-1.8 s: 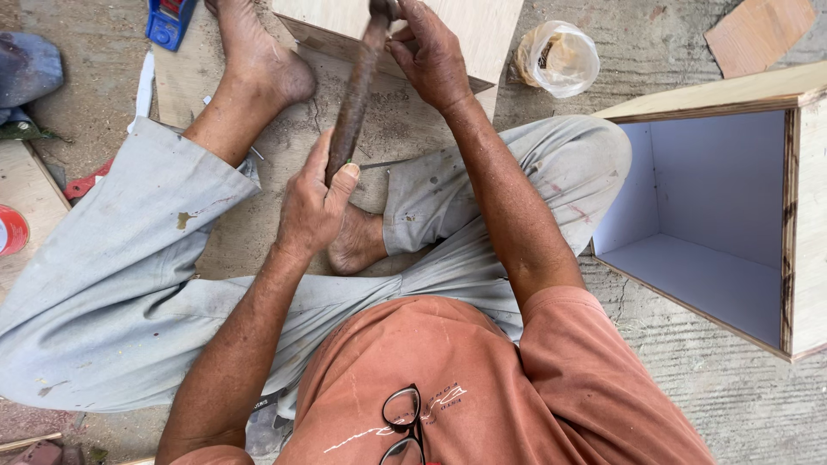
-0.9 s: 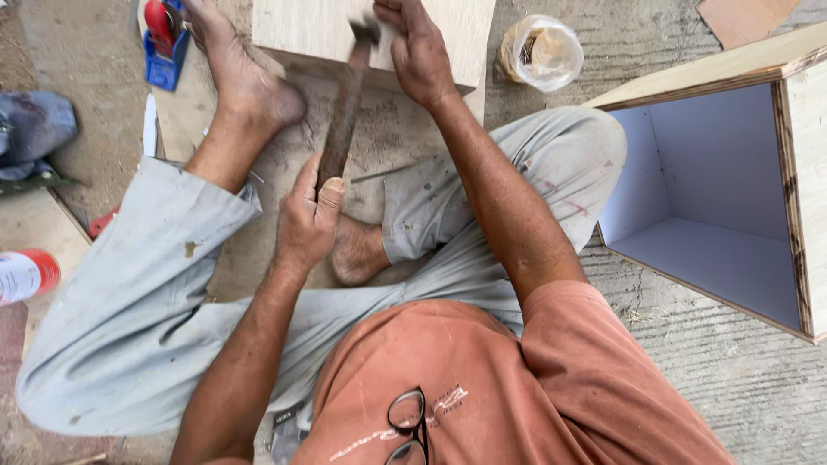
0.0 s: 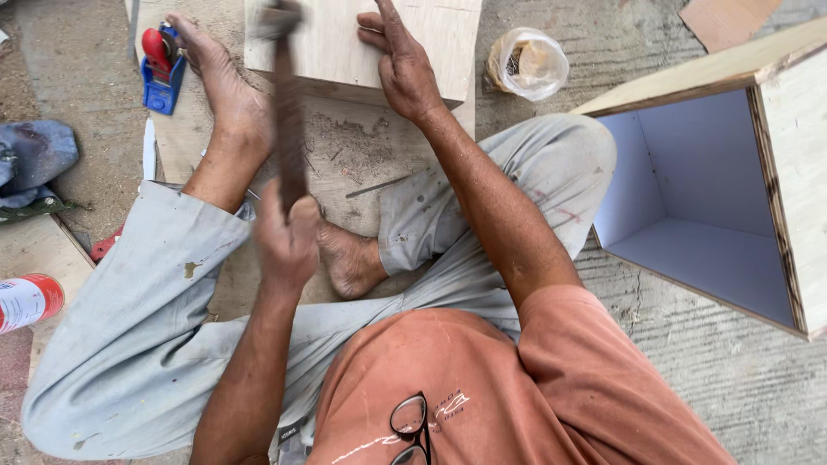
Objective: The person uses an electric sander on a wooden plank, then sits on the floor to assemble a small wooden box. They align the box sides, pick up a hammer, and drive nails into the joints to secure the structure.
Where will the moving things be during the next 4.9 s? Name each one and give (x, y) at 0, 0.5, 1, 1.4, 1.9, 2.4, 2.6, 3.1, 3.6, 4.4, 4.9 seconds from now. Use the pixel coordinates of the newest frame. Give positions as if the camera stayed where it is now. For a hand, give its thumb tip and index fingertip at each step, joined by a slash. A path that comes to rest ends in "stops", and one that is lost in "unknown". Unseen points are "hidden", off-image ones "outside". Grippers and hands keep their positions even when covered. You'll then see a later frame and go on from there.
wooden-handled hammer: (287, 110) (140, 212) (288, 175) (331, 135) (311, 158) (332, 191) (331, 193) (334, 192) (339, 189) (348, 180) (348, 178)
few small nails: hidden hidden hidden hidden hidden hidden hidden hidden hidden (415, 32) (400, 18)
left hand: (311, 208)/(304, 199) (298, 232)/(297, 221) (323, 216)/(316, 204) (325, 196)/(311, 186) (314, 214)/(310, 221) (341, 230)/(343, 238) (342, 228)/(344, 236) (345, 226)/(347, 234) (356, 222)/(352, 222) (367, 212)/(363, 220) (370, 213)/(365, 222)
right hand: (397, 58)/outside (396, 55)/outside (395, 56)/outside (393, 58)/outside (416, 50)/(418, 33) (504, 61)/(502, 55) (502, 69)/(499, 60) (510, 62)/(508, 54) (551, 59)/(537, 44) (426, 27)/(408, 28) (331, 38)/(323, 28)

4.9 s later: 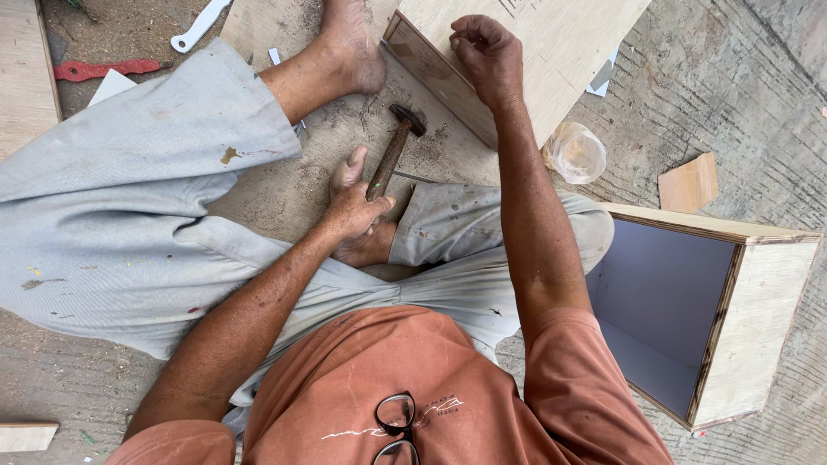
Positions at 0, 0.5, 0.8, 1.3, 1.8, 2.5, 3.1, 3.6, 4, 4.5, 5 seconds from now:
wooden-handled hammer: (389, 158) (390, 155) (389, 156) (387, 157) (389, 157) (381, 138) (419, 86) (407, 75) (422, 76) (407, 72) (434, 68)
few small nails: (511, 62) (506, 43) (502, 31) stops
left hand: (394, 198)/(378, 204) (392, 202)/(378, 208) (390, 202)/(377, 208) (390, 201)/(377, 209) (388, 202)/(375, 210) (374, 196)/(361, 187) (395, 146)/(379, 111) (387, 141)/(375, 106) (396, 142)/(387, 105) (376, 140)/(364, 104) (393, 147)/(389, 121)
right hand: (456, 39)/(456, 27) (473, 39)/(472, 27) (510, 38)/(522, 24) (454, 48)/(455, 42) (450, 49)/(452, 42) (440, 51)/(446, 35) (435, 54)/(460, 16) (456, 50)/(469, 22) (479, 45)/(475, 27) (473, 46)/(480, 17) (470, 45)/(477, 12)

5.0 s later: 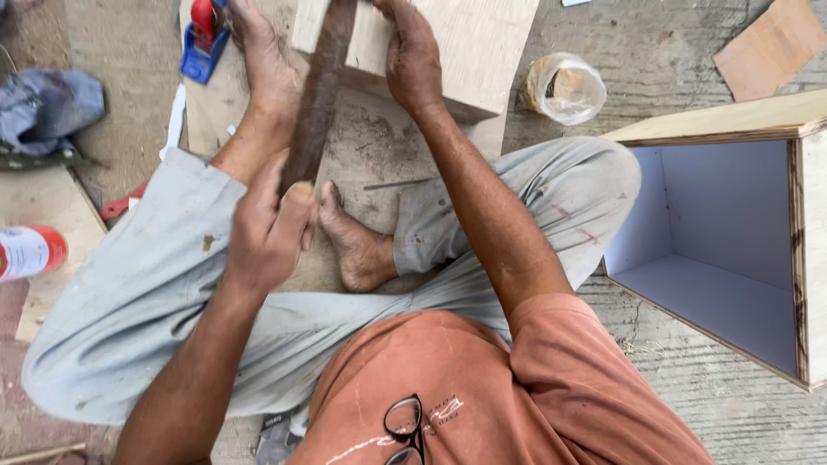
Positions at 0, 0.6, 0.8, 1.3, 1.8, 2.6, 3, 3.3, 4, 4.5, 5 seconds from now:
wooden-handled hammer: (319, 97) (244, 104) (319, 99) (289, 93) (304, 121) (323, 191) (334, 177) (336, 176) (302, 196) stops
shallow plywood box with printed lettering: (413, 45) (413, 45) (413, 45) (413, 45) (413, 45) (413, 45) (413, 45) (413, 45) outside outside outside
left hand: (307, 192)/(309, 162) (297, 173)/(291, 149) (305, 174)/(304, 167) (302, 190)/(297, 173) (309, 178)/(300, 171) (330, 221)/(337, 230) (347, 209)/(349, 215) (350, 206)/(350, 209) (295, 61)/(279, 47) (331, 8)/(311, 1) outside
right hand: (399, 27)/outside (399, 31)/outside (398, 32)/outside (397, 32)/outside (395, 33)/outside (454, 10)/outside outside outside (520, 34)/(518, 25) (498, 55)/(497, 50) (562, 69)/(559, 64)

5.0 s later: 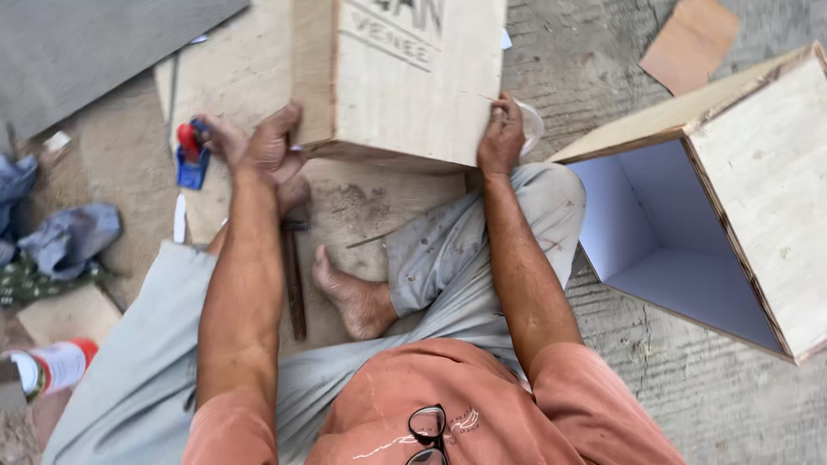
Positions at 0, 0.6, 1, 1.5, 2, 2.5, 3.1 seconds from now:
shallow plywood box with printed lettering: (398, 78) (341, 74) (360, 98) (320, 138) (320, 143) (388, 125) (335, 112)
left hand: (289, 91)/(308, 90) (317, 133)/(312, 87) (355, 195)/(301, 126) (377, 170)/(367, 155) (394, 153)/(383, 151) (335, 170)/(317, 163) (276, 136)/(265, 136)
right hand: (499, 108)/(496, 104) (444, 97)/(435, 94) (428, 98)/(423, 85) (468, 73)/(461, 72) (478, 81)/(472, 81) (531, 81)/(523, 81) (462, 75)/(456, 74)

